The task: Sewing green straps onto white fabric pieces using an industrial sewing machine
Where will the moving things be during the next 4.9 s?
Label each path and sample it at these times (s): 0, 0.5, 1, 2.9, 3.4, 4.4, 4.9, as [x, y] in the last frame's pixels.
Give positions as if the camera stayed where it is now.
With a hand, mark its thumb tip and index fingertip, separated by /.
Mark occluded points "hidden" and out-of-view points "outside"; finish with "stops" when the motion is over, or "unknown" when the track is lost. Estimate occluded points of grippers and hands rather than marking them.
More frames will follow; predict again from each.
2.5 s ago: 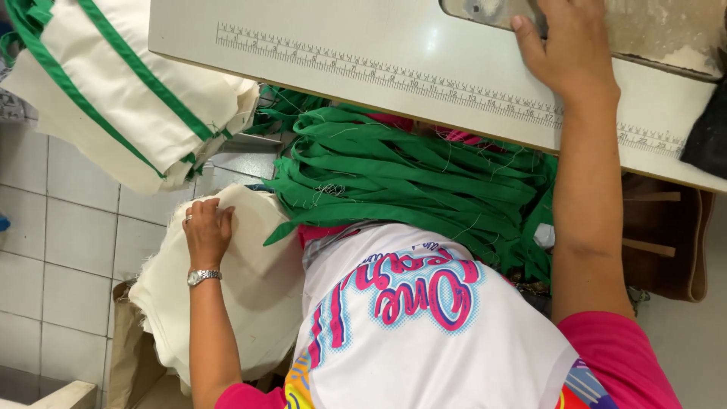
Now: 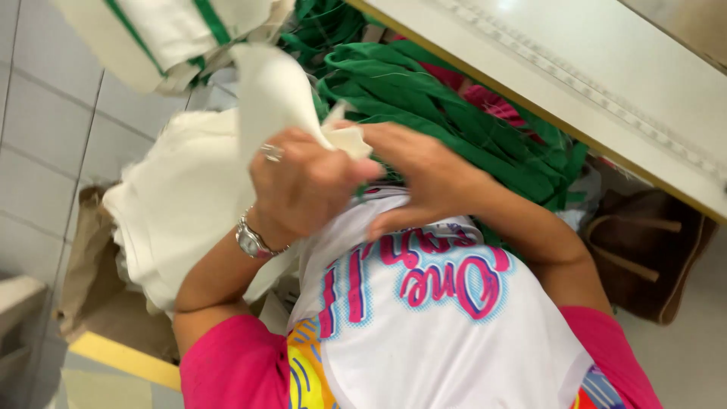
white fabric panel with orange marks: [286, 108] [373, 175] outside [545, 140] [538, 38] outside [559, 16]
left hand: [374, 177]/[345, 164] [330, 128]/[314, 140] [28, 116]/[6, 111] unknown
right hand: [373, 241]/[345, 139] [472, 173]/[418, 131] [414, 110]/outside outside [626, 42]/outside [605, 15]/outside [712, 114]/[666, 105]

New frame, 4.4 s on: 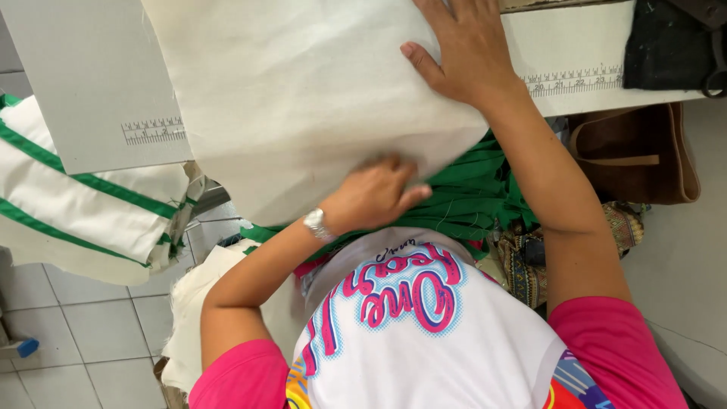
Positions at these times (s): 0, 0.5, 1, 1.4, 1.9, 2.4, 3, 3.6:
white fabric panel with orange marks: [324, 80] [339, 110] stops
green fabric strap: hidden hidden [410, 208] [364, 200] [306, 226] [273, 123] [393, 106] [384, 118]
left hand: [426, 191]/[417, 170] [391, 187]/[388, 168] [403, 207]/[390, 203] [246, 217]/[229, 245] [121, 304]/[112, 286] [264, 188]/[246, 151] outside [361, 10]/outside
right hand: [405, 40]/outside [515, 90]/[489, 89] [426, 202]/[427, 196] [470, 161]/[466, 155] [485, 154]/[488, 152] [412, 226]/[381, 137] [394, 120]/[394, 92] [395, 122]/[386, 116]

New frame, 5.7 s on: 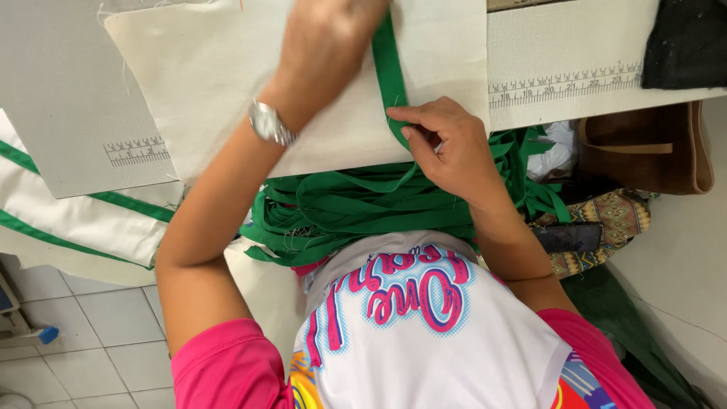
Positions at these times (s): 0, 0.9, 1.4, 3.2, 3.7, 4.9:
white fabric panel with orange marks: [312, 85] [308, 83] [306, 57] [316, 135] [316, 127] [295, 43]
green fabric strap: [400, 123] [403, 128] [398, 108] [392, 175] [393, 170] [382, 94]
right hand: [408, 130]/[391, 114] [428, 76]/[420, 53] [395, 66]/[397, 23] [390, 131]/[379, 128] [396, 165]/[387, 155] [388, 64]/[382, 59]

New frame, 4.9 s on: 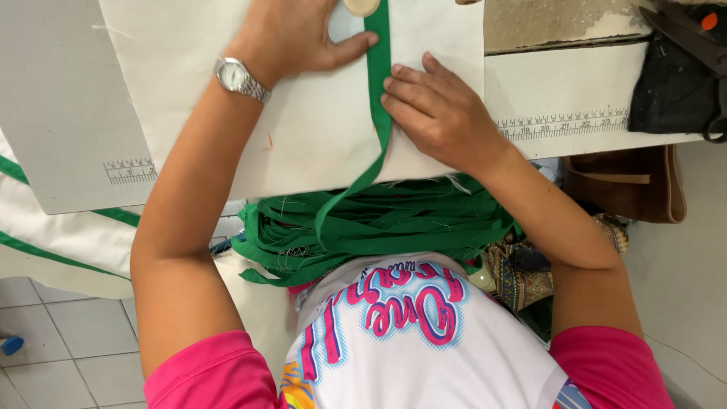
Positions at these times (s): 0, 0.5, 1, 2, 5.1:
white fabric panel with orange marks: [301, 82] [295, 61] [296, 78] [296, 78] [236, 70]
green fabric strap: [382, 131] [379, 105] [380, 111] [384, 109] [438, 61]
right hand: [389, 103]/[383, 99] [389, 49]/[378, 35] [684, 19]/[678, 20] [413, 74]/[407, 67] unknown

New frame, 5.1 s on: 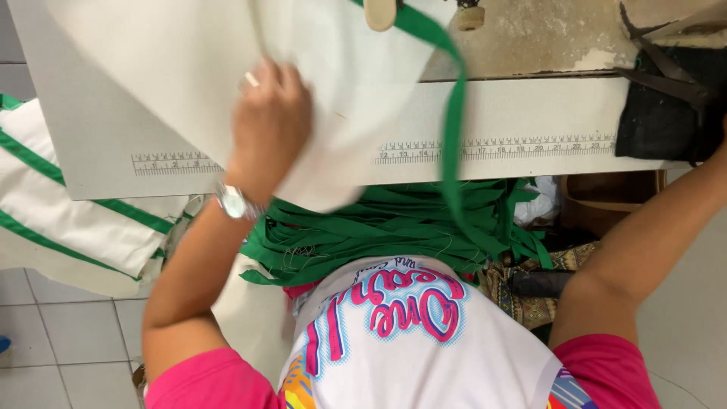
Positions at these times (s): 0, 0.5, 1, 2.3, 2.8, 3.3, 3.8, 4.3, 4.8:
white fabric panel with orange marks: [273, 62] [314, 109] [352, 152] [352, 152] [352, 152] [352, 152] [352, 152] [331, 118] [293, 80]
green fabric strap: [457, 62] [456, 118] [456, 187] [456, 187] [456, 187] [456, 187] [456, 187] [390, 32] [466, 1]
black metal scissors: [682, 89] [654, 94] hidden [280, 226] [322, 206] [308, 187] [418, 227] [690, 63] [702, 89]
white panel with two sewn green stripes: hidden hidden [142, 208] [190, 245] [50, 263] [44, 253] [35, 239] [61, 215] [61, 215]

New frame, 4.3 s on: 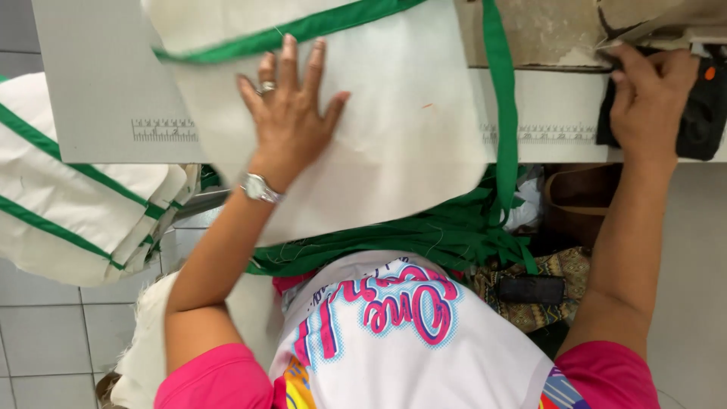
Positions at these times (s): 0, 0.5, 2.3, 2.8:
white fabric panel with orange marks: [329, 102] [296, 61] [304, 70] [305, 73]
green fabric strap: [392, 6] outside outside outside
black metal scissors: [653, 62] [664, 79] stops
left hand: [346, 93]/[320, 40] [367, 34]/outside [393, 69]/outside [389, 57]/outside
right hand: [625, 64]/[618, 43] [496, 80]/[500, 52] unknown

